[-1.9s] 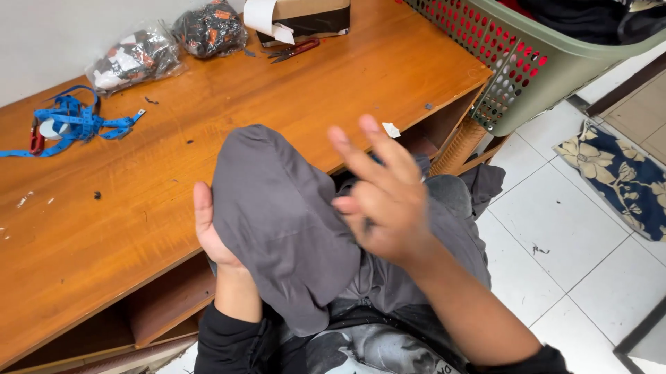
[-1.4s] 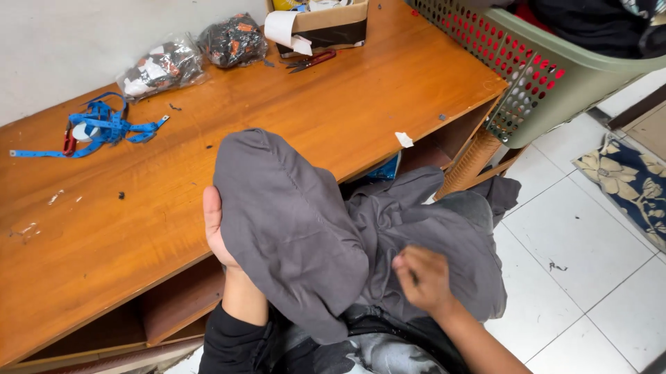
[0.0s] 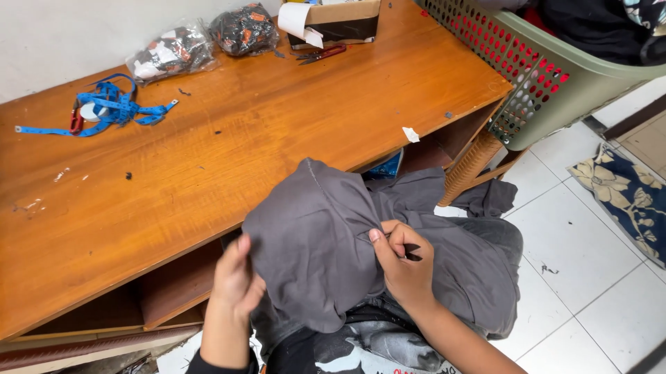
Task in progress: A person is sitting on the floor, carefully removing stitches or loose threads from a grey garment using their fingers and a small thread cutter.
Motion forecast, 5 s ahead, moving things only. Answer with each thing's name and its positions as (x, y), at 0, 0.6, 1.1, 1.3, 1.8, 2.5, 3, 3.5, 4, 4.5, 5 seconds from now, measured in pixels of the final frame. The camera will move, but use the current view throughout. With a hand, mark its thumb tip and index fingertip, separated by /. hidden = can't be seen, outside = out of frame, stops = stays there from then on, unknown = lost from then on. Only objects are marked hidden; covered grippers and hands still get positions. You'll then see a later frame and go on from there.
grey garment: (364, 244) (367, 255) (365, 251) (361, 254) (360, 242) (367, 246) (370, 256) (379, 252) (375, 257) (369, 256) (363, 253)
black and white thread snips: (412, 252) (423, 259) (423, 255) (414, 254) (390, 297) (398, 317) (446, 312) (438, 302) (429, 315) (428, 309) (421, 280)
left hand: (247, 239)/(271, 230) (323, 270)/(317, 236) (328, 272)/(321, 232) (333, 275)/(323, 234) (331, 259)/(321, 234) (319, 261)/(311, 234) (303, 290)/(312, 252) (321, 316)/(347, 260) (357, 288)/(327, 270) (364, 310)/(351, 265) (373, 343)/(372, 300)
right hand: (376, 233)/(404, 259) (384, 240)/(414, 266) (386, 236)/(415, 262) (382, 233)/(410, 261) (353, 278)/(387, 299) (352, 320)/(396, 315) (405, 305)/(440, 318) (378, 293)/(430, 306) (381, 298)/(419, 317) (385, 291)/(419, 312) (388, 288)/(416, 287)

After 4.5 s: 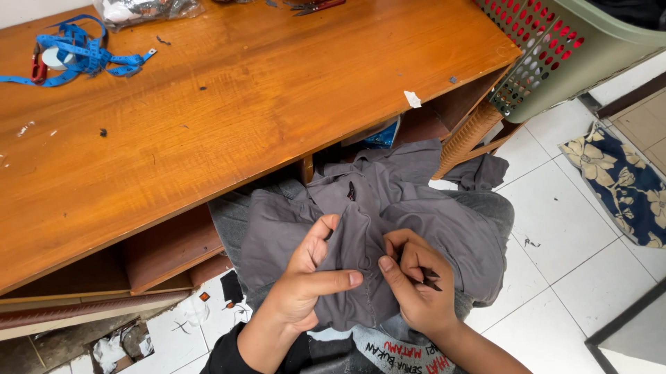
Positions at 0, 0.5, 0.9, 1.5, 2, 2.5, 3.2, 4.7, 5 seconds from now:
black and white thread snips: (429, 278) (425, 249) (453, 263) (451, 295) (442, 295) (437, 317) hidden (433, 282) (478, 256)
left hand: (362, 278)/(349, 233) (371, 311)/(371, 268) (344, 272)/(332, 225) (349, 276)/(345, 290) (357, 282)/(367, 271) (347, 280)/(353, 274) (361, 287)/(350, 301) (322, 242)/(324, 238) (348, 298)/(335, 283)
right hand: (385, 259)/(419, 281) (391, 256)/(418, 255) (403, 240)/(441, 260) (403, 277)/(440, 291) (380, 281)/(426, 288) (423, 262)/(426, 295) (380, 299)/(418, 309) (387, 263)/(427, 277) (420, 250)/(472, 258)

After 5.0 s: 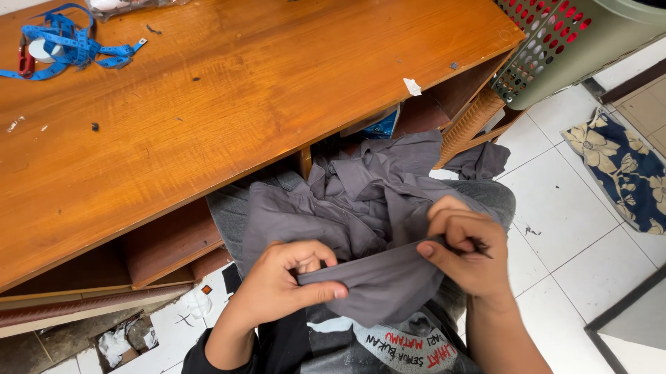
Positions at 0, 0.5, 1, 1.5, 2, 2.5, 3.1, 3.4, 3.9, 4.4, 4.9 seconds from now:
grey garment: (375, 223) (399, 225) (389, 219) (389, 220) (416, 208) (367, 206) (395, 208) (388, 212) (406, 209) (354, 220) (353, 219)
black and white thread snips: (479, 247) (589, 213) (545, 200) (464, 234) (641, 154) (514, 145) (449, 256) (503, 248) (618, 262) (536, 232) (463, 204)
left hand: (346, 292)/(333, 276) (308, 246)/(281, 262) (273, 210)/(279, 215) (407, 266)/(386, 189) (345, 238)/(333, 235) (231, 173)/(239, 148) (317, 284)/(329, 235) (413, 278)/(416, 286) (304, 180)/(307, 174) (211, 264)/(207, 284) (307, 193)/(289, 202)
right hand: (419, 242)/(473, 249) (542, 180)/(570, 221) (509, 172)/(529, 207) (421, 216)/(459, 235) (623, 105)/(620, 161) (499, 112)/(507, 148) (441, 253)/(433, 264) (451, 251)/(490, 264) (575, 250)/(605, 273) (442, 256)/(467, 265) (443, 209)/(458, 198)

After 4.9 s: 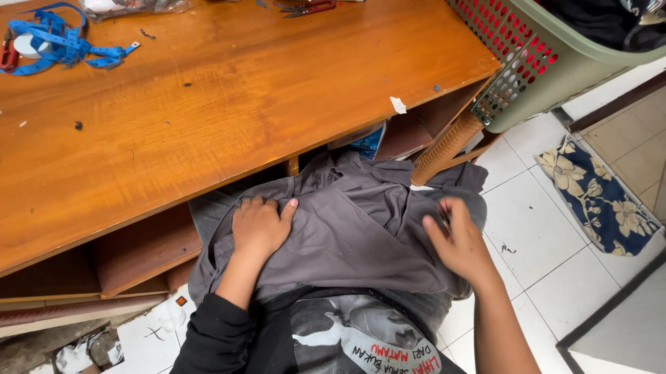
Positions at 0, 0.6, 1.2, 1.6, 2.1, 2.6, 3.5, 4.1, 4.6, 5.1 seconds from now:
grey garment: (338, 229) (342, 225) (397, 164) (389, 168) (364, 165) (361, 169) (339, 182) (334, 183) (328, 192) (390, 213)
black and white thread snips: (444, 217) (358, 90) (362, 88) stops
left hand: (294, 201)/(275, 210) (321, 182)/(321, 173) (392, 28)/outside (364, 56)/(379, 30) (266, 35)/outside (313, 81)/(309, 13) (241, 62)/outside (197, 76)/(198, 13) (253, 120)/(251, 71) (329, 110)/(329, 77)
right hand: (425, 221)/(440, 211) (356, 101)/(359, 89) (361, 189)/(375, 155) (511, 140)/(581, 78) (375, 210)/(381, 223) (364, 290)/(441, 146) (290, 198)/(293, 160) (337, 189)/(335, 190) (393, 177)/(369, 168) (523, 256)/(527, 246)

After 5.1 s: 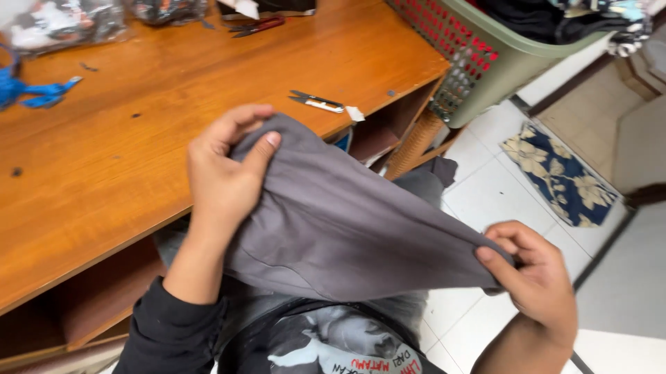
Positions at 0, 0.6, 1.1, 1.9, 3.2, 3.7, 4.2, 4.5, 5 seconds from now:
grey garment: (349, 229) (341, 235) (340, 226) (345, 226) (336, 224) stops
left hand: (274, 136)/(268, 105) (354, 199)/(350, 181) (312, 198)/(306, 186) (382, 229)/(379, 192) (368, 274)/(379, 260) (359, 228)/(363, 222) (370, 226)/(370, 229) (370, 229)/(368, 232) (365, 226)/(367, 225)
right hand: (482, 252)/(484, 242) (353, 248)/(351, 214) (465, 234)/(460, 219) (420, 234)/(425, 206) (423, 224)/(425, 217) (452, 218)/(449, 217) (444, 222)/(439, 223) (450, 221)/(445, 222) (454, 220)/(449, 221)

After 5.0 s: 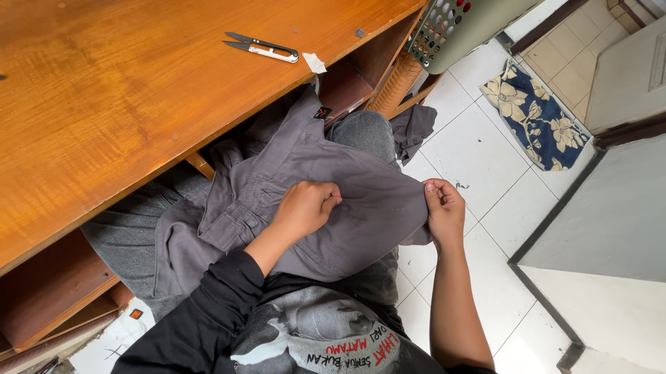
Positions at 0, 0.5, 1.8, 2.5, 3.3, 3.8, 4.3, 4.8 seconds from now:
grey garment: (302, 203) (302, 201) (300, 228) (281, 242) (284, 237) (281, 235) (284, 228) (285, 228)
left hand: (334, 201)/(336, 200) (357, 209)/(344, 193) (279, 266)/(299, 196) (271, 232)/(288, 248) (261, 226)/(290, 246) (237, 213)/(291, 211) (231, 206)/(281, 214) (234, 207)/(287, 215)
right hand: (433, 185)/(428, 186) (437, 198)/(427, 195) (394, 152)/(422, 107) (310, 241)/(306, 239) (402, 183)/(391, 191) (326, 239)/(322, 234) (327, 249)/(326, 247) (331, 231)/(330, 235)

